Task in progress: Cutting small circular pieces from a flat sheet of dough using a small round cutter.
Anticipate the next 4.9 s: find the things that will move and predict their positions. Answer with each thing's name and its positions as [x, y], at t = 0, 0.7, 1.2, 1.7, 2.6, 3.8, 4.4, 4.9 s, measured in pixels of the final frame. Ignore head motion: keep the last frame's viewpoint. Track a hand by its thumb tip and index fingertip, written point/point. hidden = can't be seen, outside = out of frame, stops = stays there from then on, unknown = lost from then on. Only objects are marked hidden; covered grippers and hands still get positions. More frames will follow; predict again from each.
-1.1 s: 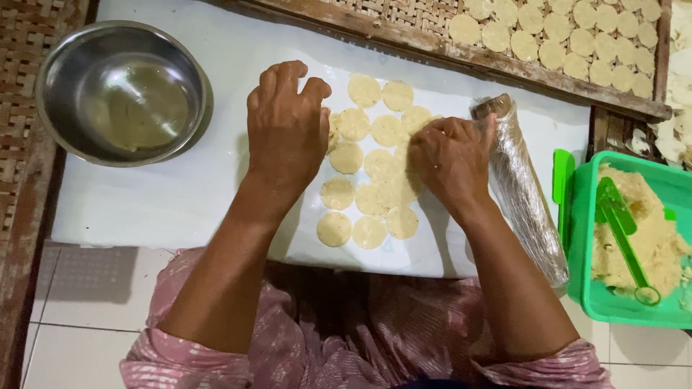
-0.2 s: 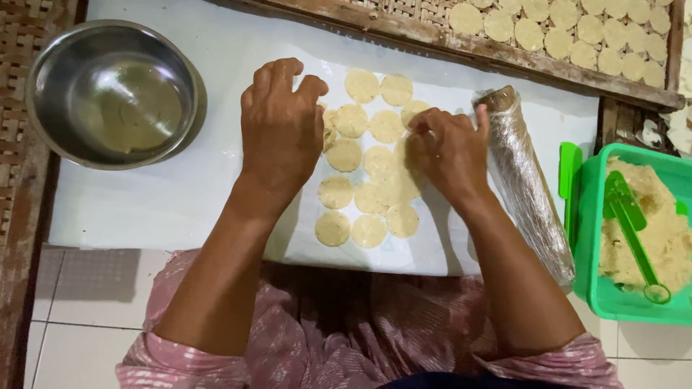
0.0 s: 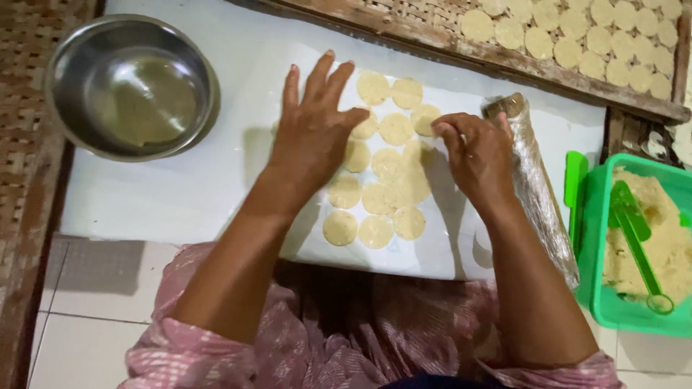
large lump of dough trimmings: [341, 127] [336, 128] [329, 133] [322, 139] stops
tiny dough scrap: hidden hidden hidden hidden hidden [402, 196] [404, 206] [390, 219]
left hand: [338, 119]/[359, 116] [315, 113]/[317, 97] [322, 116]/[320, 92] [313, 103]/[319, 91] [325, 86]/[310, 93] [322, 98]/[311, 92] [320, 103]/[312, 96] [322, 105]/[314, 96]
right hand: [440, 123]/[435, 130] [355, 119]/[358, 115] [335, 117]/[340, 125] [475, 134]/[462, 118] [406, 197]/[374, 177] [436, 198]/[417, 191] [415, 210]/[415, 203] [399, 229]/[398, 219]

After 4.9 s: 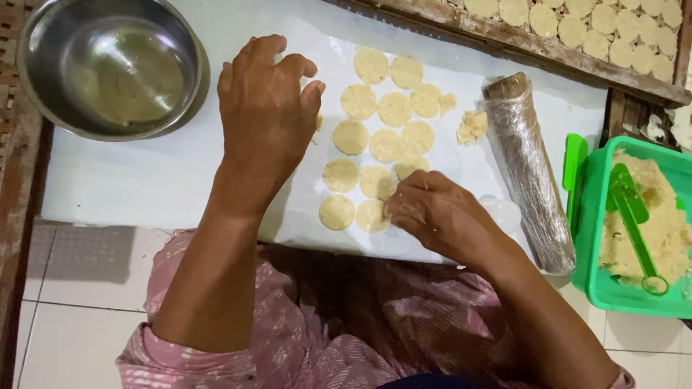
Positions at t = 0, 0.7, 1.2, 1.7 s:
tiny dough scrap: [387, 211] [421, 200] [419, 145] [350, 84]
left hand: [315, 86]/[307, 76] [319, 91]/[312, 82] [419, 146]/[415, 141] [339, 98]/[353, 76]
right hand: [397, 222]/[396, 211] [425, 206]/[424, 193] [421, 154]/[431, 146] [449, 145]/[433, 132]

